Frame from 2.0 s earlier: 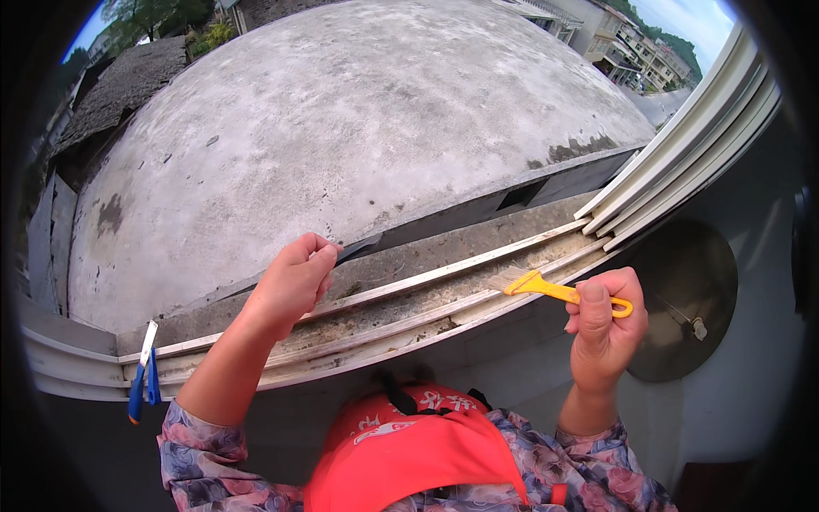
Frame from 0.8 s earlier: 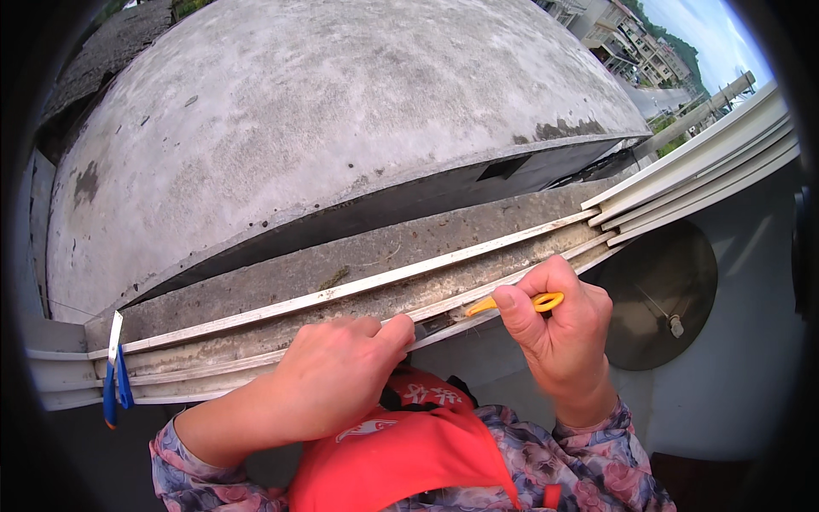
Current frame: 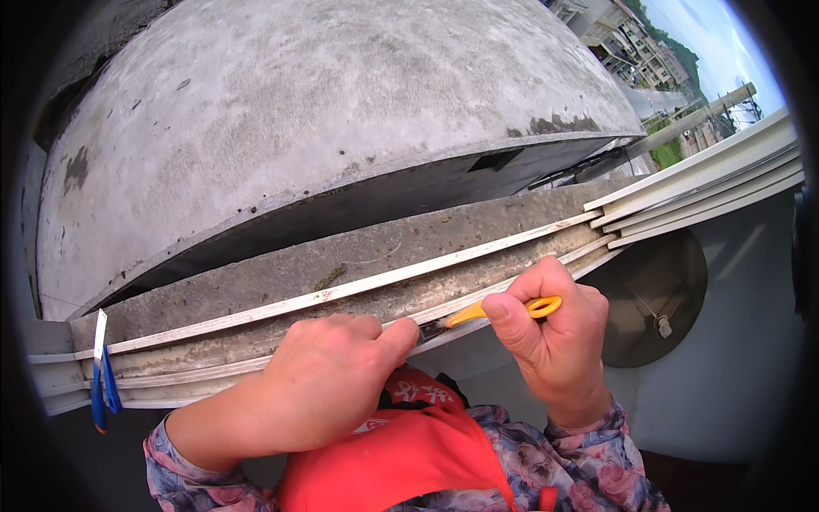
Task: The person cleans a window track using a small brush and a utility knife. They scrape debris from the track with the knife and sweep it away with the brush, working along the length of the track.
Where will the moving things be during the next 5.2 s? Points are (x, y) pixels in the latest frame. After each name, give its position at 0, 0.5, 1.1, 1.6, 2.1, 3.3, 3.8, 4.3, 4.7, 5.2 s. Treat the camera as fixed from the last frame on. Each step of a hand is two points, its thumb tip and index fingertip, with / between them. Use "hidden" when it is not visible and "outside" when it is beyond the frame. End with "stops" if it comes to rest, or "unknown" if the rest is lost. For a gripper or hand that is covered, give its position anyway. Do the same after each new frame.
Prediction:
small yellow-handled brush: (486, 310) (541, 301) (551, 309) (481, 344) (501, 337) (496, 353) (530, 275) (494, 194) (498, 180) (471, 176)
black utility knife: (425, 332) (415, 335) (348, 365) (405, 338) (401, 338) (391, 342) (314, 234) (306, 211) (215, 273) (192, 279)
left hand: (381, 381)/(390, 346) (386, 361)/(389, 340) (324, 393)/(322, 380) (377, 374)/(383, 352) (376, 363)/(376, 352) (368, 365)/(366, 355) (287, 247)/(291, 240) (291, 236)/(289, 221) (206, 318)/(203, 289) (196, 332)/(182, 304)
right hand: (470, 306)/(511, 304) (553, 299)/(568, 299) (554, 300)/(573, 306) (454, 365)/(499, 350) (475, 351)/(516, 342) (481, 373)/(515, 351) (545, 285)/(550, 274) (534, 199)/(509, 183) (497, 188)/(488, 180) (465, 181)/(459, 173)

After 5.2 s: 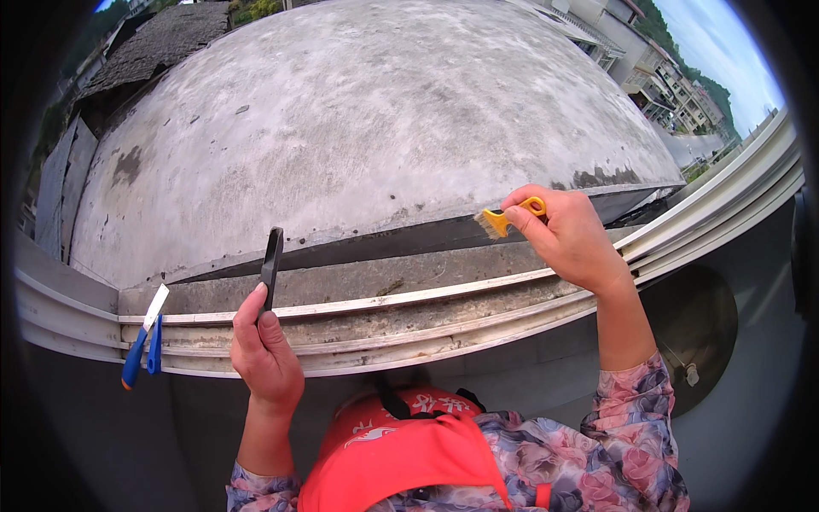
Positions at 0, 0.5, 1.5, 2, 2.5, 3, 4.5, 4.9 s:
small yellow-handled brush: (508, 216) (458, 229) (398, 218) (427, 222) (371, 315) (361, 302) (506, 296) (478, 289)
black utility knife: (270, 269) (275, 265) (280, 259) (285, 262) (190, 288) (193, 279) (227, 267) (227, 269)
left hand: (264, 312)/(256, 287) (268, 306)/(264, 282) (268, 292)/(267, 273) (272, 294)/(272, 273) (192, 325)/(187, 298) (194, 321)/(187, 296) (220, 302)/(219, 284) (221, 302)/(221, 283)
right hand: (503, 219)/(499, 214) (460, 237)/(452, 231) (390, 175)/(389, 202) (417, 217)/(416, 214) (365, 322)/(365, 314) (350, 295)/(357, 289) (500, 290)/(509, 294) (464, 285)/(473, 290)

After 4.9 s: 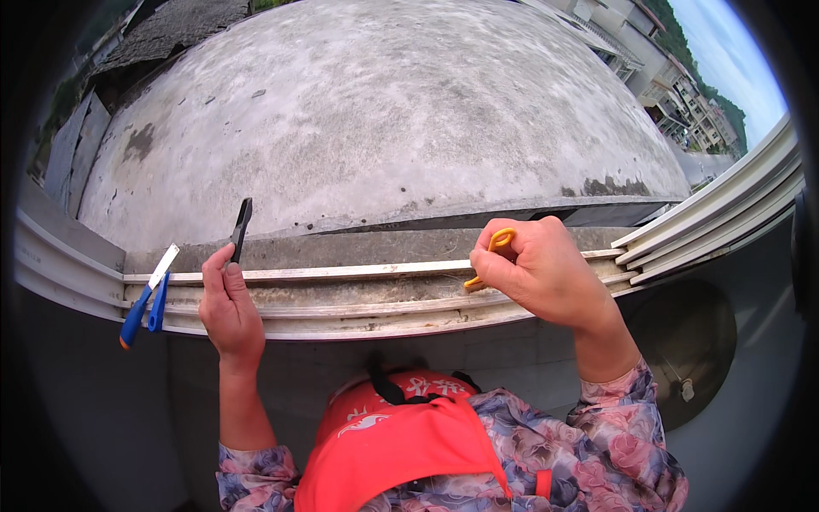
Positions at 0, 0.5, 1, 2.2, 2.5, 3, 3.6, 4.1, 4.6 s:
small yellow-handled brush: (485, 262) (452, 256) (419, 264) (439, 254) (437, 257) (457, 245) (550, 271) (553, 279) (615, 267)
black utility knife: (239, 233) (243, 231) (246, 231) (243, 232) (242, 232) (239, 233) (211, 260) (165, 286) (183, 270)
left hand: (230, 265)/(232, 247) (233, 262)/(234, 244) (235, 262)/(235, 246) (231, 264)/(233, 247) (230, 263)/(232, 248) (228, 265)/(229, 248) (198, 293)/(196, 272) (156, 305)/(151, 292) (177, 284)/(176, 280)
right hand: (471, 257)/(480, 264) (444, 235)/(446, 250) (400, 252)/(400, 263) (425, 232)/(427, 247) (423, 237)/(424, 251) (449, 228)/(448, 244) (577, 253)/(565, 259) (581, 244)/(579, 258) (631, 242)/(634, 254)

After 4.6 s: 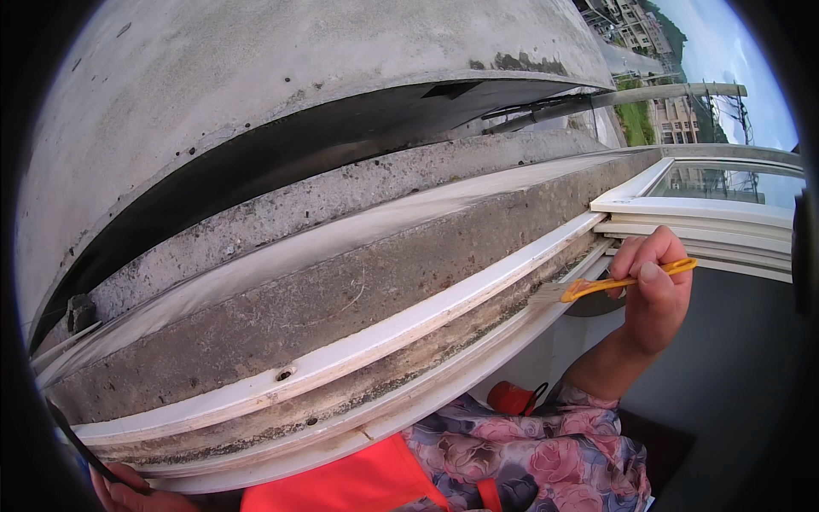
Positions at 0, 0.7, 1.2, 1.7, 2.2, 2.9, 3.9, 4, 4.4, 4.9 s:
small yellow-handled brush: (612, 283) (589, 250) (629, 249) (604, 263) (606, 284) (614, 290) (598, 270) stops
black utility knife: (87, 453) (88, 421) (124, 402) (503, 300) (513, 293) (523, 285) (493, 297) (488, 299) (467, 311) (505, 283)
left hand: (103, 485)/(92, 464) (105, 462)/(96, 441) (129, 450)/(114, 410) (459, 341)/(495, 292) (533, 281)/(544, 249) (497, 324)/(506, 291) (465, 354)/(482, 302) (464, 354)/(479, 304) (445, 372)/(454, 322) (476, 327)/(512, 281)
right hand: (644, 264)/(638, 267) (588, 240)/(592, 241) (645, 238)/(639, 241) (626, 275)/(622, 268) (634, 302)/(629, 295) (645, 305)/(638, 297) (607, 275)/(606, 269) (606, 275)/(605, 269) (608, 275)/(605, 270) (602, 272)/(600, 263)

